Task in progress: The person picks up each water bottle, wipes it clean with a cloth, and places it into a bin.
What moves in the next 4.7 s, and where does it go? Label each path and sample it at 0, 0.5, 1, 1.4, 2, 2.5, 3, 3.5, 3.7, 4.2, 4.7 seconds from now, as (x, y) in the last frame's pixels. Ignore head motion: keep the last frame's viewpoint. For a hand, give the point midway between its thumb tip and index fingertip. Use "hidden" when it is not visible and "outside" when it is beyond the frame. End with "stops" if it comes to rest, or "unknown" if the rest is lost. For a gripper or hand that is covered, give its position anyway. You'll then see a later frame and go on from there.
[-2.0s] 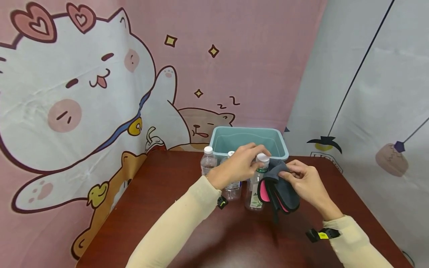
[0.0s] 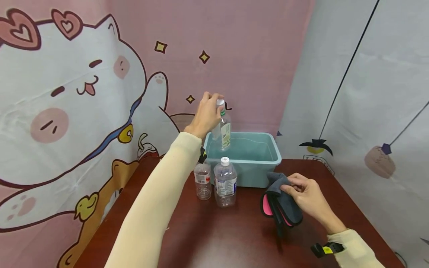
slim clear bottle with green and white label: (223, 128) (219, 144) (221, 146) stops
wide clear bottle with blue and white label: (225, 183) (225, 183) (225, 183) (225, 183) (225, 183) (225, 183) (225, 186) (228, 192) (229, 197) (228, 200) (227, 200)
gray and pink cloth: (282, 202) (281, 204) (284, 206) (283, 207) (280, 206) (275, 202) (268, 199) (265, 197) (258, 195) (244, 196) (239, 197)
left hand: (228, 102) (226, 124) (225, 131) (225, 131) (234, 131) (238, 158) (237, 165) (237, 172) (237, 176) stops
right hand: (286, 186) (285, 189) (288, 191) (287, 192) (284, 191) (281, 189) (273, 186) (269, 182) (264, 180) (247, 178) (241, 177)

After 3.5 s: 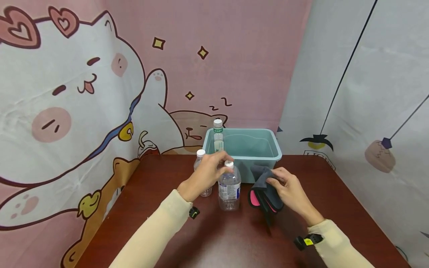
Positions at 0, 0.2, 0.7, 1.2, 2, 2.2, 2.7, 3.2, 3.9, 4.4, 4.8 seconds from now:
gray and pink cloth: (265, 191) (259, 189) (245, 191) (240, 192) (244, 200) (244, 209) (246, 216) (247, 212) (241, 195) stops
right hand: (270, 177) (265, 174) (248, 173) (242, 172) (245, 188) (244, 196) (243, 207) (246, 198) (247, 179) (246, 174) (243, 177)

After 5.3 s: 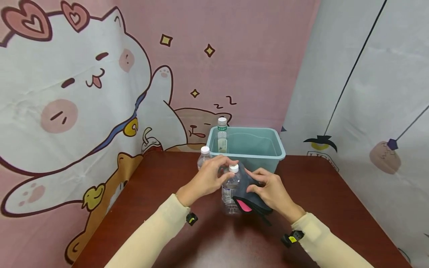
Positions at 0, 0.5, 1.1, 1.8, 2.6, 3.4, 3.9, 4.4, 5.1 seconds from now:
gray and pink cloth: (250, 194) (253, 210) (254, 215) (254, 208) (250, 189) (248, 189) (251, 192) (254, 210) (255, 216)
right hand: (250, 180) (250, 196) (249, 202) (251, 191) (248, 174) (246, 174) (251, 178) (251, 196) (249, 205)

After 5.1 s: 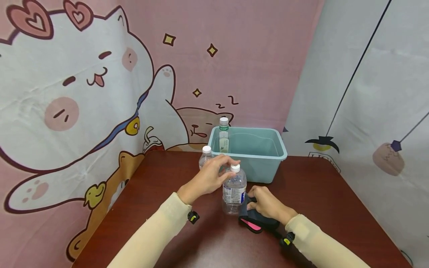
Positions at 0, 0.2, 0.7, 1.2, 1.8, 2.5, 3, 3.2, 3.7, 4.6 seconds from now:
gray and pink cloth: (255, 216) (256, 216) (256, 214) (255, 204) (255, 191) (250, 186) (253, 185) (260, 185) (257, 184) (246, 192)
right hand: (250, 205) (250, 203) (250, 199) (251, 188) (251, 179) (246, 170) (251, 171) (259, 169) (257, 170) (246, 177)

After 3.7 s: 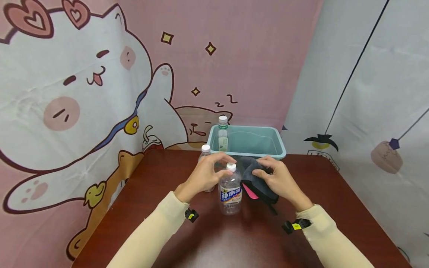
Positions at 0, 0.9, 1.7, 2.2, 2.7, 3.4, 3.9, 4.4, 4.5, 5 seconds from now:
gray and pink cloth: (256, 182) (245, 190) (252, 212) (253, 214) (252, 206) (250, 190) (247, 187) (251, 191) (252, 193) (252, 209)
right hand: (256, 168) (245, 175) (247, 201) (246, 202) (247, 190) (245, 175) (242, 170) (247, 177) (248, 179) (247, 195)

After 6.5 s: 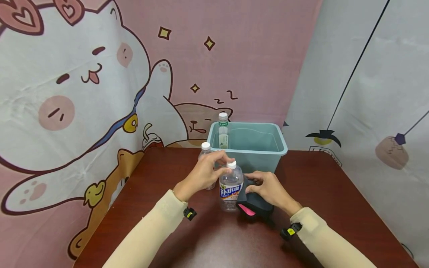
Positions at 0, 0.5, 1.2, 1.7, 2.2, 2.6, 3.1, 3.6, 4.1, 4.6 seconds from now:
gray and pink cloth: (253, 199) (251, 189) (247, 185) (250, 186) (253, 197) (253, 207) (254, 212) (254, 210) (252, 196) (247, 185)
right hand: (249, 184) (248, 171) (243, 168) (246, 171) (249, 183) (248, 193) (248, 202) (248, 194) (249, 179) (242, 166)

